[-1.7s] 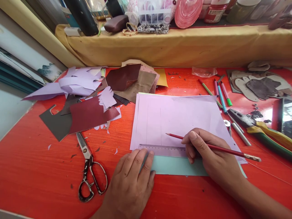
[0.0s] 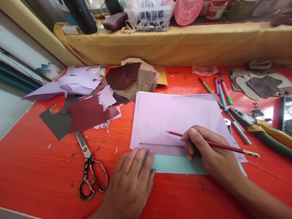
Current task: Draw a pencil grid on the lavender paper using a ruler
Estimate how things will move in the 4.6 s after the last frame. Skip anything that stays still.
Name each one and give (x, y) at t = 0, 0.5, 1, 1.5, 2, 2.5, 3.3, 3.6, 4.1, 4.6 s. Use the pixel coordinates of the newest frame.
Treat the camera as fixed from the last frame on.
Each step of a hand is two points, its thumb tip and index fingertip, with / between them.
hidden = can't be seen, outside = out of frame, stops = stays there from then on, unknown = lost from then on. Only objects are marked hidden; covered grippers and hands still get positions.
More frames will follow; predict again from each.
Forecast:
red pencil: (211, 144) (211, 143) (212, 144) (212, 144) (213, 145) (213, 145) (212, 144) (210, 144) (200, 146) (166, 144)
right hand: (187, 128)/(183, 144) (186, 127)/(183, 144) (187, 128)/(185, 145) (187, 128)/(184, 145) (187, 128)/(185, 145) (187, 128)/(185, 145) (189, 129)/(185, 146) (189, 129)/(184, 145) (176, 131)/(173, 149) (147, 132)/(152, 150)

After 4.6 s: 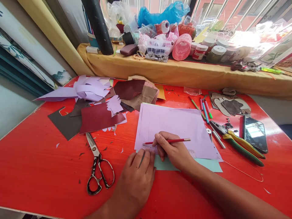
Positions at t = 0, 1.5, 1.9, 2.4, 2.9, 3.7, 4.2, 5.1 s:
red pencil: (167, 142) (167, 142) (167, 141) (167, 141) (168, 142) (169, 143) (182, 145) (196, 147)
right hand: (154, 132)/(155, 148) (153, 132)/(155, 148) (154, 132)/(155, 147) (154, 133)/(155, 147) (155, 133)/(156, 148) (154, 135)/(156, 149) (166, 135)/(168, 151) (180, 136)/(180, 152)

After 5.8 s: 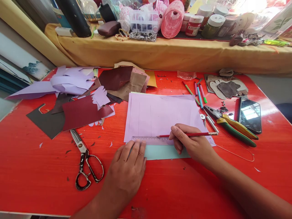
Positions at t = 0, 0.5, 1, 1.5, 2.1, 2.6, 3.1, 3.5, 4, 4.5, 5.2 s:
red pencil: (187, 135) (187, 135) (188, 136) (187, 137) (189, 137) (188, 138) (188, 137) (188, 137) (188, 137) (188, 137) (198, 133)
right hand: (170, 125)/(171, 142) (171, 125)/(171, 141) (168, 126)/(171, 142) (166, 126)/(171, 143) (169, 125)/(173, 143) (169, 126)/(171, 143) (168, 126)/(171, 143) (169, 126)/(171, 142) (169, 126)/(171, 143) (168, 126)/(171, 143) (180, 119)/(180, 137)

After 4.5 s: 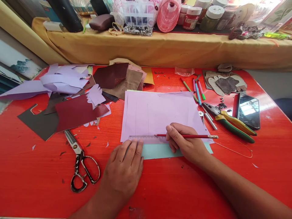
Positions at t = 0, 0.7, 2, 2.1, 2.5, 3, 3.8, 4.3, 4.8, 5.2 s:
red pencil: (186, 136) (196, 131) (199, 125) (199, 126) (198, 126) (197, 127) (195, 130) stops
clear plastic ruler: (156, 140) (156, 140) (158, 145) stops
left hand: (140, 155)/(142, 141) (140, 154)/(142, 141) (138, 155)/(142, 145) (138, 155)/(142, 145) (138, 155)/(142, 145) (137, 154)/(142, 144) (138, 154)/(142, 145) (141, 160)/(147, 149) stops
right hand: (165, 125)/(169, 141) (177, 117)/(178, 136) (182, 112)/(180, 127) (182, 112)/(180, 127) (182, 113)/(179, 128) (180, 114)/(178, 129) (179, 117)/(177, 133) (177, 118)/(176, 134) stops

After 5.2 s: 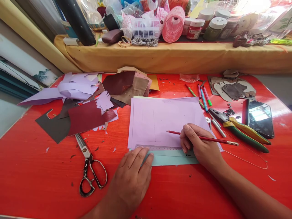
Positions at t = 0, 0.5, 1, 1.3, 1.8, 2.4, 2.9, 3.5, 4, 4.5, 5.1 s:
clear plastic ruler: (164, 151) (163, 148) (163, 150) (162, 165) (160, 165) (158, 165) (154, 167) (153, 170) stops
left hand: (147, 165)/(153, 154) (149, 163)/(152, 153) (151, 163)/(153, 148) (151, 165)/(155, 152) (159, 174)/(157, 156) (154, 162)/(155, 153) (155, 166)/(153, 146) (154, 170)/(153, 148) stops

